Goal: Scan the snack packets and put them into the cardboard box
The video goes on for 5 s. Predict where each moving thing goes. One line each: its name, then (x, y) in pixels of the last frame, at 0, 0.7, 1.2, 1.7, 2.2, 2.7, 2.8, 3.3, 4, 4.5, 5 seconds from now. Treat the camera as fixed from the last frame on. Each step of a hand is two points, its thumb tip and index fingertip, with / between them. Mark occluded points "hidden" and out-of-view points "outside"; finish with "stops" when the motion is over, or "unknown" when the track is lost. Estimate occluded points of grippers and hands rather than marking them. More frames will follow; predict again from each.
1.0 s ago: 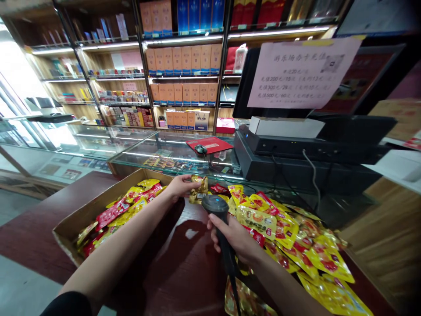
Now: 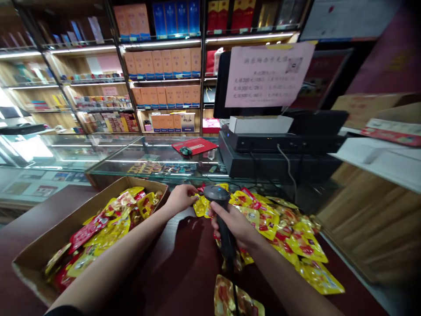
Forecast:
black handheld barcode scanner: (222, 213) (220, 218) (218, 219) (218, 221) (217, 220) (217, 221) (217, 221) (185, 214) (216, 213) (234, 205) (199, 233)
small yellow snack packet: (201, 205) (199, 202) (196, 206) (198, 209) (197, 209) (197, 209) (197, 208) (147, 190) hidden hidden hidden
small yellow snack packet: (202, 205) (202, 205) (202, 205) (202, 205) (202, 205) (202, 205) (202, 205) (202, 205) (202, 205) (207, 203) (186, 198)
left hand: (197, 197)/(197, 194) (202, 204)/(197, 198) (200, 208)/(200, 200) (201, 211)/(199, 205) (201, 211)/(199, 204) (201, 211)/(199, 205) (201, 210)/(200, 204) (154, 190)/(156, 183) (196, 203)/(192, 200) (210, 209)/(202, 201) (189, 199)/(186, 197)
right hand: (211, 202)/(210, 214) (211, 209)/(212, 220) (209, 210)/(210, 222) (208, 213)/(209, 223) (208, 213)/(209, 225) (208, 213)/(209, 225) (207, 213)/(208, 225) (172, 206)/(176, 217) (205, 203)/(205, 212) (223, 194)/(220, 201) (189, 222)/(192, 230)

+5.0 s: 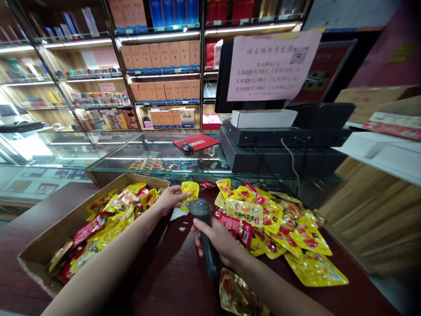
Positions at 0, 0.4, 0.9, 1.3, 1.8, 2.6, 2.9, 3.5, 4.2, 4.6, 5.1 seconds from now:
black handheld barcode scanner: (205, 228) (199, 237) (197, 243) (197, 242) (198, 242) (206, 209) (212, 208) (261, 192) (236, 204) (224, 204) (223, 205)
small yellow snack packet: (189, 194) (190, 197) (191, 198) (192, 198) (193, 198) (169, 177) (135, 188) stops
long pale gold snack packet: (245, 212) (245, 212) (245, 212) (245, 212) (245, 212) (245, 212) (245, 212) (245, 212) (202, 204) (198, 200) (200, 203)
left hand: (193, 195)/(190, 193) (194, 196)/(190, 193) (194, 197)/(190, 193) (194, 197)/(191, 193) (195, 197)/(192, 193) (168, 174)/(167, 171) (131, 166)/(129, 162) (219, 201)/(215, 199) (198, 200)/(192, 196) (195, 200)/(199, 197) (202, 206)/(204, 206)
right hand: (194, 217)/(196, 225) (187, 229)/(193, 235) (185, 237)/(190, 241) (185, 236)/(191, 241) (185, 236)/(191, 241) (195, 204)/(197, 205) (199, 200)/(202, 200) (248, 182)/(247, 189) (222, 193)/(222, 201) (213, 195)/(213, 193) (212, 194)/(211, 192)

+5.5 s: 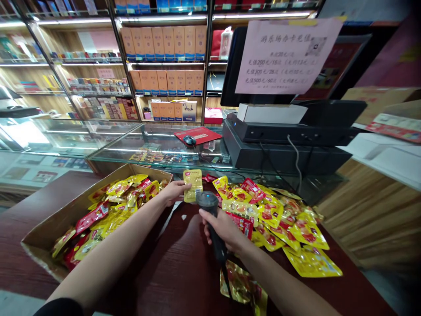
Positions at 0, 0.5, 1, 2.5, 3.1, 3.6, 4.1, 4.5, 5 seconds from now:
black handheld barcode scanner: (212, 220) (207, 224) (207, 224) (230, 205) (250, 194) (217, 214) (204, 227) stops
small red snack packet: (217, 203) (217, 203) (217, 203) (217, 203) (217, 201) (194, 187) stops
left hand: (195, 185)/(194, 187) (194, 186)/(192, 182) (195, 187)/(193, 182) (169, 179)/(167, 174) (221, 203)/(216, 199) (199, 192)/(195, 188) (200, 185)/(196, 185) stops
right hand: (199, 209)/(205, 218) (193, 217)/(198, 220) (194, 217)/(198, 221) (218, 192)/(218, 202) (237, 181)/(237, 190) (205, 203)/(208, 212) (191, 219)/(196, 225) stops

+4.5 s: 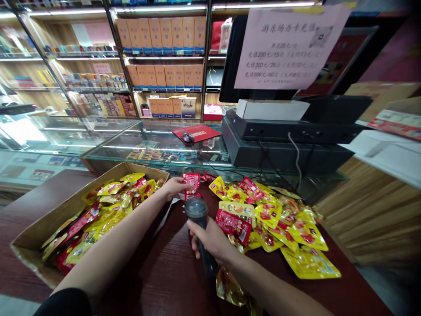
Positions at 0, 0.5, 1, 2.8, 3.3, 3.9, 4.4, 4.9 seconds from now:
black handheld barcode scanner: (201, 228) (201, 227) (201, 227) (230, 213) (238, 204) (219, 215) (213, 208) (205, 219)
small yellow snack packet: (218, 187) (218, 187) (218, 187) hidden hidden (185, 197) (186, 187) (190, 188)
left hand: (197, 186)/(194, 185) (197, 186)/(194, 185) (198, 187)/(194, 187) (211, 182)/(206, 181) unknown
right hand: (186, 220)/(192, 225) (186, 221)/(193, 227) (187, 221)/(192, 225) (217, 199)/(218, 209) (227, 193)/(227, 202) (208, 202)/(210, 209) (203, 195)/(205, 204) (194, 207)/(199, 214)

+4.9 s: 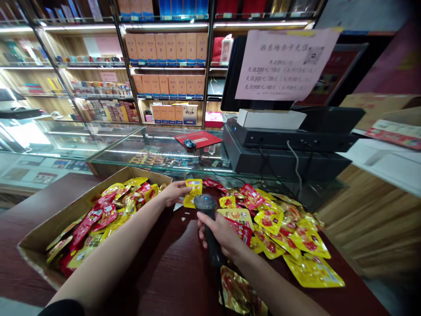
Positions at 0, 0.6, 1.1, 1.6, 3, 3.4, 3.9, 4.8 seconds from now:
black handheld barcode scanner: (209, 223) (211, 219) (211, 218) (212, 217) (243, 214) (246, 216) (229, 216) (207, 222)
small yellow snack packet: (193, 192) (194, 197) (194, 198) (193, 199) (144, 182) stops
small red snack packet: (210, 183) (210, 183) (210, 183) (210, 183) (210, 183) (214, 184) (208, 201) (194, 187)
left hand: (195, 188)/(194, 186) (198, 193)/(192, 192) (198, 196)/(192, 193) (198, 195)/(192, 193) (212, 186)/(205, 182) (215, 179)/(207, 182) (207, 206)/(200, 204) (198, 189)/(196, 194)
right hand: (198, 211)/(202, 218) (200, 210)/(204, 218) (200, 210)/(204, 218) (202, 208)/(205, 217) (233, 203)/(232, 212) (236, 203)/(235, 212) (219, 204)/(220, 213) (196, 214)/(200, 222)

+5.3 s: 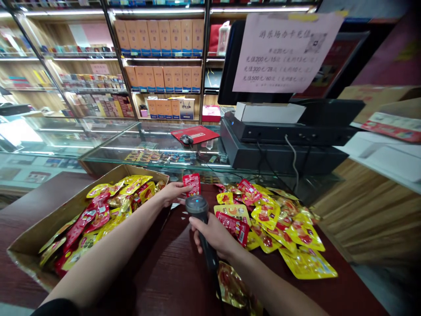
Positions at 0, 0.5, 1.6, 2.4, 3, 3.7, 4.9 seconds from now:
black handheld barcode scanner: (201, 225) (201, 225) (200, 222) (254, 195) (237, 198) (203, 226) (197, 234)
small red snack packet: (191, 185) (192, 185) (143, 166) hidden hidden hidden hidden
long red snack packet: (234, 227) (234, 227) (234, 227) (241, 232) (202, 213) (189, 191) (191, 191)
left hand: (194, 188)/(193, 190) (194, 188)/(193, 190) (146, 170)/(149, 170) (234, 233)/(235, 216) (196, 216)/(202, 206) (195, 184)/(191, 184) (194, 184)/(191, 184)
right hand: (189, 218)/(194, 225) (190, 218)/(194, 225) (187, 215)/(190, 223) (242, 183)/(239, 193) (225, 189)/(225, 199) (190, 216)/(196, 225) (184, 230)/(189, 231)

